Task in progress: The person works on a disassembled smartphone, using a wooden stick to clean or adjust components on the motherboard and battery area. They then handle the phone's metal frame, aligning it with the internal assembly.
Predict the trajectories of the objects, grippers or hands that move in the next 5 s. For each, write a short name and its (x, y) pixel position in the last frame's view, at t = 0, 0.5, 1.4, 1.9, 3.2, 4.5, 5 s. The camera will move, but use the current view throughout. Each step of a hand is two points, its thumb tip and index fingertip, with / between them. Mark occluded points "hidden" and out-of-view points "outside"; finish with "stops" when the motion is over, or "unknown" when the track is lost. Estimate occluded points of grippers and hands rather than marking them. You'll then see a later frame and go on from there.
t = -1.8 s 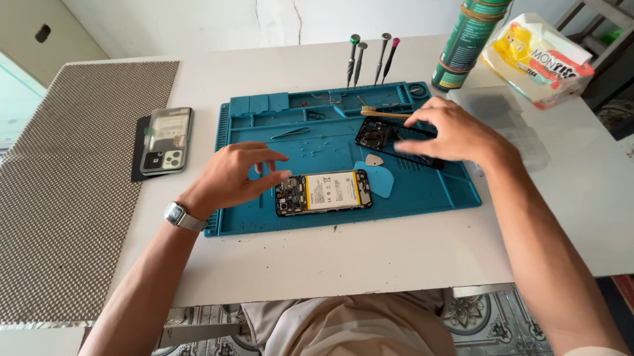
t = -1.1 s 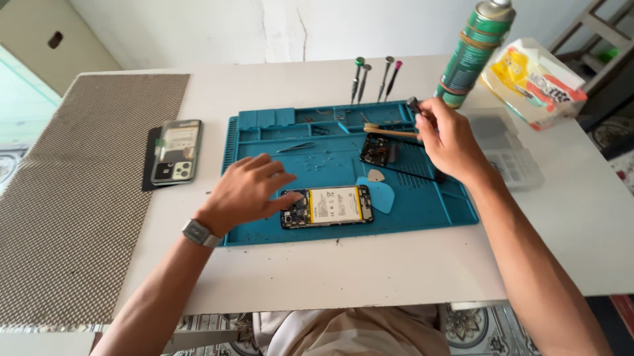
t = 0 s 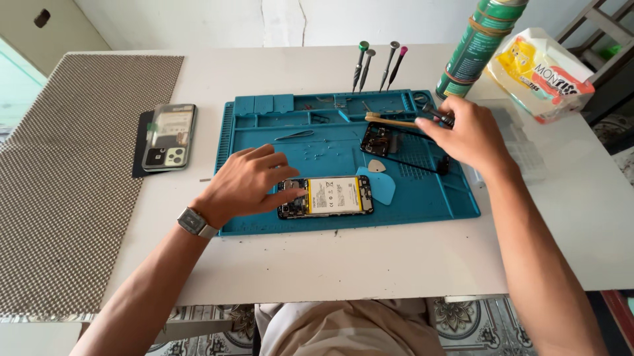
black phone frame: (402, 148) (402, 148) (394, 146) (367, 141) (359, 173) (356, 175) (344, 175)
dark precision screwdriver: (442, 118) (435, 107) (435, 120) stops
left hand: (303, 193)/(290, 177) (301, 191)/(292, 177) (299, 190)/(291, 179) (300, 191)/(290, 179) (301, 192)/(289, 181) (302, 192)/(294, 172) (320, 223)/(327, 157)
right hand: (422, 123)/(442, 118) (433, 112)/(430, 102) (395, 160)/(402, 157) (376, 146)/(384, 135) (365, 153)/(365, 146) (362, 157)/(363, 151) (356, 159)/(355, 152)

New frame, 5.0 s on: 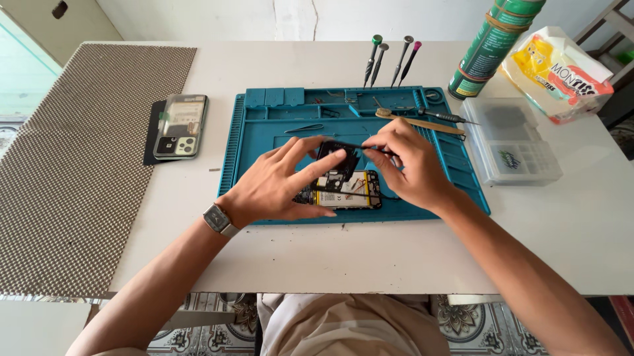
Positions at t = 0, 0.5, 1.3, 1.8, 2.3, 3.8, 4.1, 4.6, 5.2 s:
black phone frame: (355, 170) (352, 175) (321, 96) (300, 69) (333, 106) (362, 177) stops
small flex cable: (357, 184) (357, 184) (357, 184) (357, 187) (359, 186) (354, 176) (354, 170) (356, 163) (352, 158)
left hand: (330, 216)/(339, 150) (327, 198)/(326, 146) (270, 119)/(277, 126) (263, 111)/(270, 131) (287, 129)/(294, 137) (309, 165)/(307, 163) stops
right hand: (368, 154)/(367, 147) (364, 163)/(362, 154) (387, 132)/(382, 139) (360, 181)/(358, 175) (363, 182)/(364, 176) (359, 171)/(355, 174) (358, 172)/(357, 174) (364, 167)/(365, 167) (361, 166)/(357, 159)

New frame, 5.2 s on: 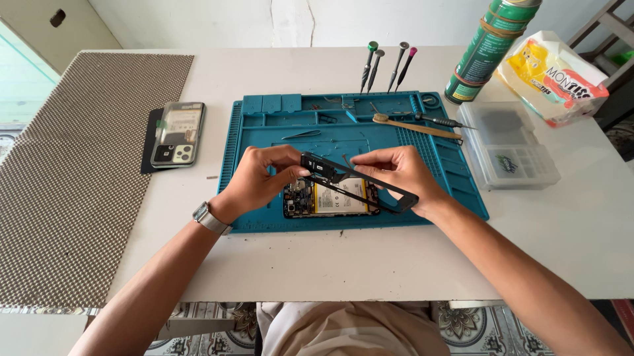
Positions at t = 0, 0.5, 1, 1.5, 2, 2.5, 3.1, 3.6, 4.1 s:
black phone frame: (358, 183) (358, 186) (357, 190) (358, 203) (360, 205) (361, 206) (363, 211) stops
small flex cable: (348, 162) (346, 169) (345, 176) (343, 184) (348, 189) stops
left hand: (305, 173)/(304, 171) (307, 173)/(305, 170) (307, 175)/(310, 172) (305, 202)/(312, 193) (305, 207)/(311, 200) (307, 209)/(312, 201) (309, 213)/(311, 208) stops
right hand: (357, 170)/(353, 163) (350, 187)/(351, 180) (350, 191)/(344, 185) (354, 193)/(346, 178) (358, 193)/(349, 176) (359, 194)/(351, 182) (360, 198)/(352, 194) stops

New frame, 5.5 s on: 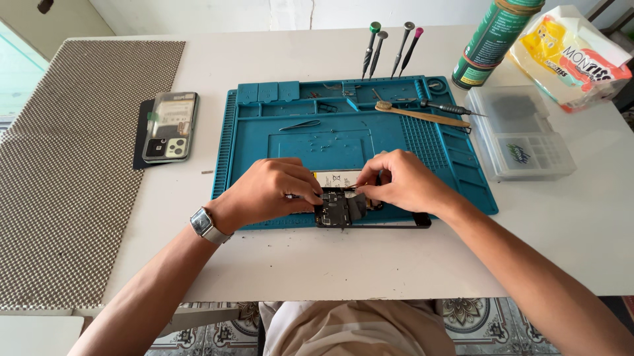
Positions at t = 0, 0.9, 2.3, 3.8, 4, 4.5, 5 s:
black phone frame: (371, 209) (367, 214) (356, 213) (361, 200) (362, 199) (349, 149) (338, 134)
left hand: (314, 209)/(315, 202) (310, 191)/(315, 183) (309, 181)/(310, 178) (303, 171)/(305, 164) (304, 170)/(304, 164) (292, 148)/(281, 142) (285, 140)/(273, 143)
right hand: (360, 194)/(360, 189) (360, 200)/(360, 197) (353, 195)/(347, 181) (356, 166)/(354, 190) (359, 164)/(352, 186) (398, 113)/(374, 149) (351, 225)/(351, 175)

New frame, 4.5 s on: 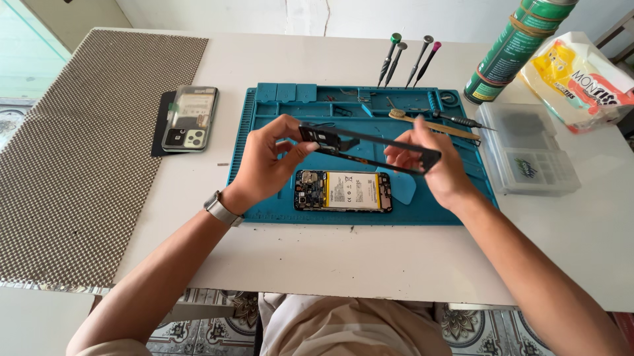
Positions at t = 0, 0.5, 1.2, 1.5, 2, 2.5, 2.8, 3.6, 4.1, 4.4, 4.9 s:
black phone frame: (369, 149) (359, 134) (359, 171) (358, 182) (348, 183) (351, 182) (347, 186) (347, 205) (350, 204) (350, 208) (344, 206)
opened smartphone with exposed battery: (343, 191) (348, 193) (359, 182) (368, 167) (364, 165) (363, 170) (361, 170) stops
left hand: (313, 145)/(302, 138) (306, 136)/(294, 138) (310, 149)/(311, 147) (315, 159)/(312, 155) (309, 164)/(309, 157) (312, 170)/(306, 160) (313, 174)/(312, 160) (301, 182)/(312, 174) (301, 189)/(310, 177) (320, 213)/(305, 185) (321, 216)/(300, 184)
right hand: (419, 118)/(391, 152) (362, 225)/(365, 177) (374, 178)/(374, 173) (380, 161)/(383, 163) (380, 159)/(379, 163) (377, 163)/(380, 166) (376, 165)/(381, 167) (355, 196)/(372, 146) (354, 201)/(365, 142) (349, 206)/(365, 142) (348, 202)/(363, 141)

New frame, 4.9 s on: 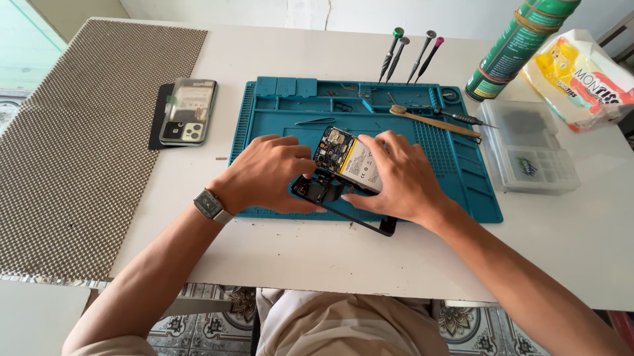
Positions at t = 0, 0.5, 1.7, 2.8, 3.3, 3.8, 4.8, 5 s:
left hand: (320, 212)/(299, 179) (322, 211)/(316, 177) (335, 183)/(331, 170) (334, 170)/(330, 165) (334, 166)/(320, 117) (329, 157)/(320, 142) (335, 158)/(331, 136) (335, 157)/(331, 137)
right hand: (348, 199)/(364, 137) (355, 192)/(364, 139) (357, 184)/(363, 139) (355, 186)/(359, 143) (356, 185)/(348, 154) (354, 187)/(347, 166) (358, 178)/(361, 175) (361, 173)/(363, 169)

